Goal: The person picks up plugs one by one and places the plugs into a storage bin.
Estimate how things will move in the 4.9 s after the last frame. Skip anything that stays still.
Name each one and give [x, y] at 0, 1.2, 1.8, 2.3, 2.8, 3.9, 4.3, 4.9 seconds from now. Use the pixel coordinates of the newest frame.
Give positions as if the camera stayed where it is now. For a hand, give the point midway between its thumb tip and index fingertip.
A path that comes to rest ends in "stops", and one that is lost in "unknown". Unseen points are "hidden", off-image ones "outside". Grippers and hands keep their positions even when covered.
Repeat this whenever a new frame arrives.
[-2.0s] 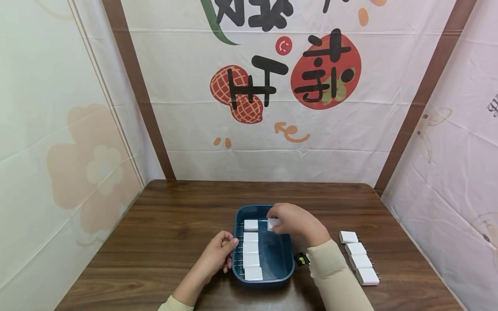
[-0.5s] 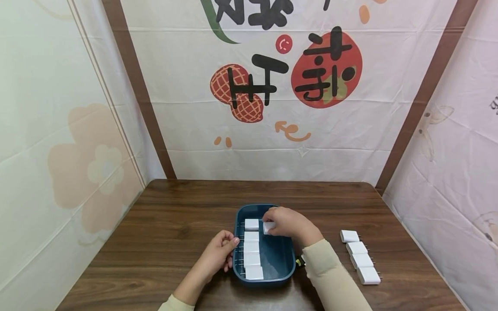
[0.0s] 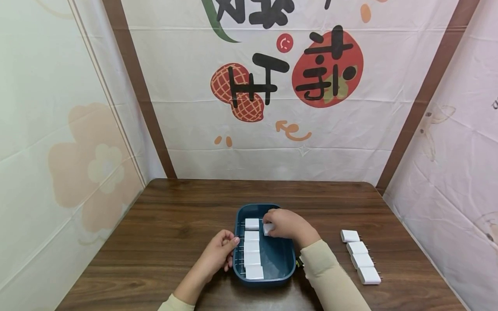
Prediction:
right hand: [255, 228] [256, 227] [256, 225] [256, 223] [256, 222] [267, 215] [282, 216] [304, 220]

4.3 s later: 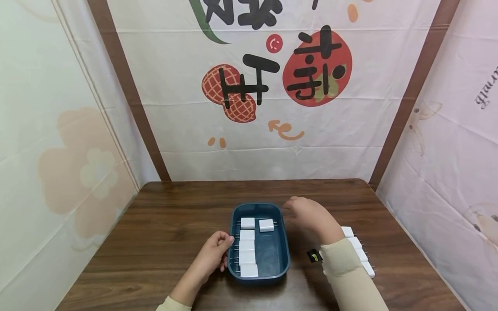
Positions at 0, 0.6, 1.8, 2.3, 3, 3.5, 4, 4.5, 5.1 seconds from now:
white charger plug: [347, 231] hidden [338, 230] [339, 230] [338, 229] [330, 225] [325, 224] [313, 219] [304, 217]
right hand: [276, 215] [299, 219] [326, 231] [329, 230] [328, 226] [319, 224] [312, 223] [301, 219] [292, 218]

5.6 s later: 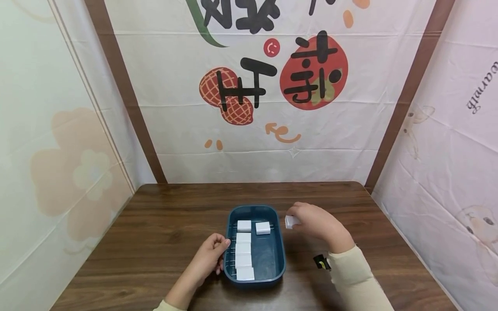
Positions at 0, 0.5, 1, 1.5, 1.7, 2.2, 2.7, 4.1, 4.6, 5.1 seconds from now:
white charger plug: [292, 222] [281, 225] [273, 229] [267, 234] [265, 235] [261, 237] stops
right hand: [279, 222] [269, 226] [261, 230] [255, 234] [252, 235] stops

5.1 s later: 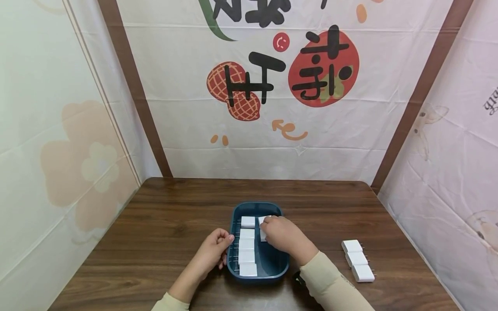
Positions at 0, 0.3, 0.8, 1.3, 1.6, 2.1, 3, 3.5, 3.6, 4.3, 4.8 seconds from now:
right hand: [253, 233] [252, 234] [254, 233] [262, 229] [273, 228] [293, 228] [318, 230] [328, 234] [330, 235] [337, 244] [337, 245]

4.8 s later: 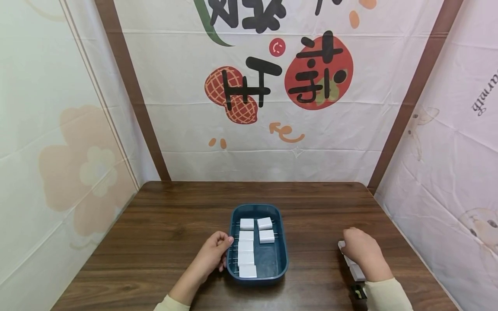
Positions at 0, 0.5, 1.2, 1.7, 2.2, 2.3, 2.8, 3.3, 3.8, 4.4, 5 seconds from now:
white charger plug: [342, 245] [341, 243] [338, 242] [338, 242] [336, 240] [335, 240] [330, 236] [323, 235] [314, 234] [302, 233] [285, 236]
right hand: [334, 245] [332, 244] [331, 240] [330, 241] [326, 239] [325, 238] [320, 235] [313, 235] [304, 232] [292, 232] [275, 234]

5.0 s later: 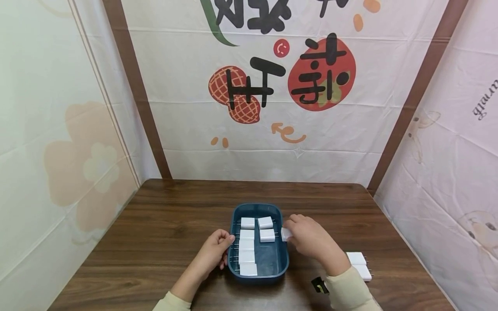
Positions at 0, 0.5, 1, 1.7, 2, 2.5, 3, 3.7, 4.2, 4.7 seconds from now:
white charger plug: [287, 234] [274, 235] [266, 240] [264, 248] [263, 247] [262, 246] [262, 245] stops
right hand: [277, 233] [262, 234] [255, 238] [253, 246] [253, 245] [252, 243] [252, 243] [252, 241] [254, 240] [261, 241]

